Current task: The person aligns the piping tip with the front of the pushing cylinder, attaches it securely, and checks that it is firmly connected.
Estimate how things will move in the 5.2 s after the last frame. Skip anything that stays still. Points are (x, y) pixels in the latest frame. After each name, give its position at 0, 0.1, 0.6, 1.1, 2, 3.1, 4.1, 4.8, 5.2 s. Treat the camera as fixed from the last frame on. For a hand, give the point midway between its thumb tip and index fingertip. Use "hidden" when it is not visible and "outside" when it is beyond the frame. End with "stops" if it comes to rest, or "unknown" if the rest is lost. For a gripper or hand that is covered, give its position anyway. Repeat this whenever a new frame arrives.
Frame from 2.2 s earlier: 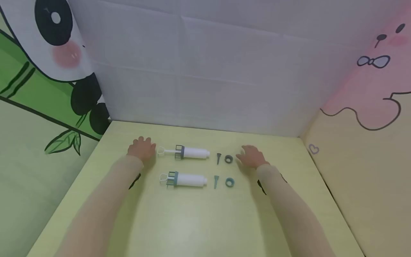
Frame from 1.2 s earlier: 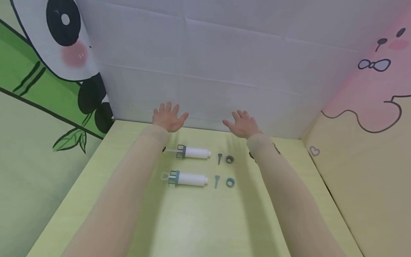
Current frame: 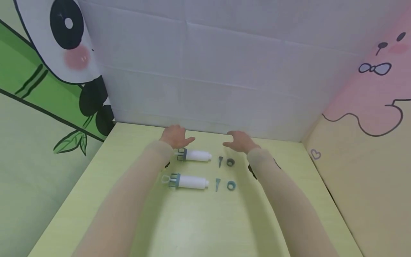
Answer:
teal piping tip: (218, 184) (218, 184) (218, 184) (218, 184) (218, 184) (217, 185) (218, 181) (220, 173) (224, 170)
teal coupler ring: (231, 186) (231, 186) (231, 186) (231, 186) (231, 186) (232, 184) (233, 180) (234, 176) (232, 174)
left hand: (183, 136) (184, 138) (188, 142) (195, 146) (214, 175) (213, 177) (212, 173) (214, 168) (219, 163)
right hand: (220, 138) (219, 140) (217, 145) (218, 149) (223, 170) (225, 184) (226, 180) (225, 175) (224, 174)

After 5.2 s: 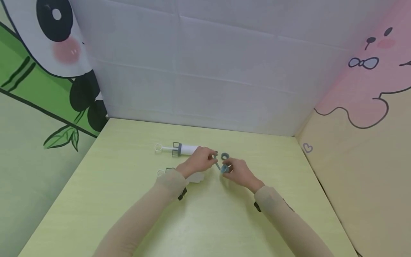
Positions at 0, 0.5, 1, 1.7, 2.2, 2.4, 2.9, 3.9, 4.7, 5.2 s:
white piping syringe with teal handle: (191, 178) (191, 178) (191, 178) (191, 178) (191, 178) (191, 178) (191, 178) (191, 178) (180, 177) (182, 171)
teal coupler ring: (225, 168) (223, 166) (222, 164) (221, 163) (219, 163) (219, 163) (219, 163) (217, 166) stops
left hand: (212, 157) (213, 160) (214, 162) (213, 163) (211, 162) (211, 162) (210, 162) (182, 174) (179, 177) (181, 170)
right hand: (217, 168) (214, 166) (215, 163) (212, 164) (210, 164) (210, 164) (211, 163) (209, 166) stops

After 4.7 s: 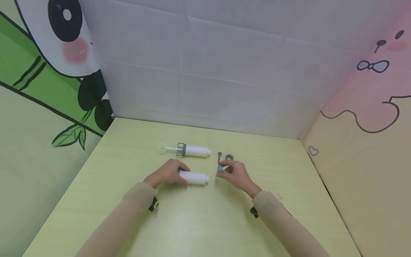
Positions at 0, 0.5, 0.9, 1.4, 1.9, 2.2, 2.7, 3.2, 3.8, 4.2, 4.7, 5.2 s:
white piping syringe with teal handle: (188, 177) (191, 171) (195, 169) (197, 167) (197, 166) (197, 166) (196, 166) (195, 167) (195, 166) (194, 166) (195, 165) (189, 171)
left hand: (184, 178) (186, 171) (188, 168) (191, 166) (193, 166) (193, 166) (193, 166) (193, 166) (193, 165) (193, 165) (193, 164) (191, 168)
right hand: (211, 169) (211, 168) (210, 170) (211, 168) (210, 168) (211, 166) (213, 159) (211, 167) (212, 161) (212, 167) (213, 161) (210, 170)

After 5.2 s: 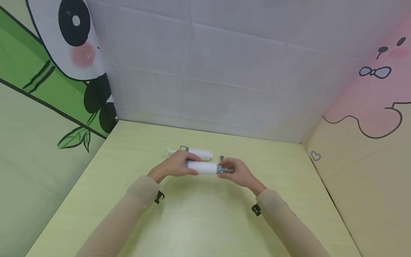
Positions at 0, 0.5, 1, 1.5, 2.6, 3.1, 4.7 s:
white piping syringe with teal handle: (196, 167) (196, 168) (199, 165) (198, 167) (196, 176) stops
teal piping tip: (228, 170) (227, 171) (229, 167) hidden hidden (223, 177) (224, 177)
teal coupler ring: (220, 169) (219, 170) (221, 167) (219, 169) (216, 177) stops
left hand: (195, 168) (194, 168) (196, 165) (195, 168) (193, 176) (196, 172) (216, 152)

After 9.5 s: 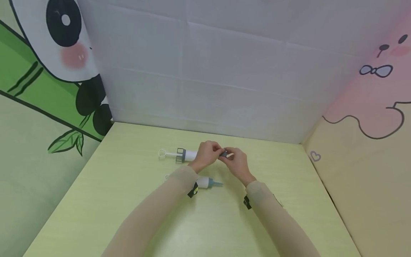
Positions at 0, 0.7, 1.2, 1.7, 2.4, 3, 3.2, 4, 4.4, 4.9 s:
left hand: (218, 151) (217, 152) (215, 148) (199, 153) (190, 155) (195, 154) (196, 154) stops

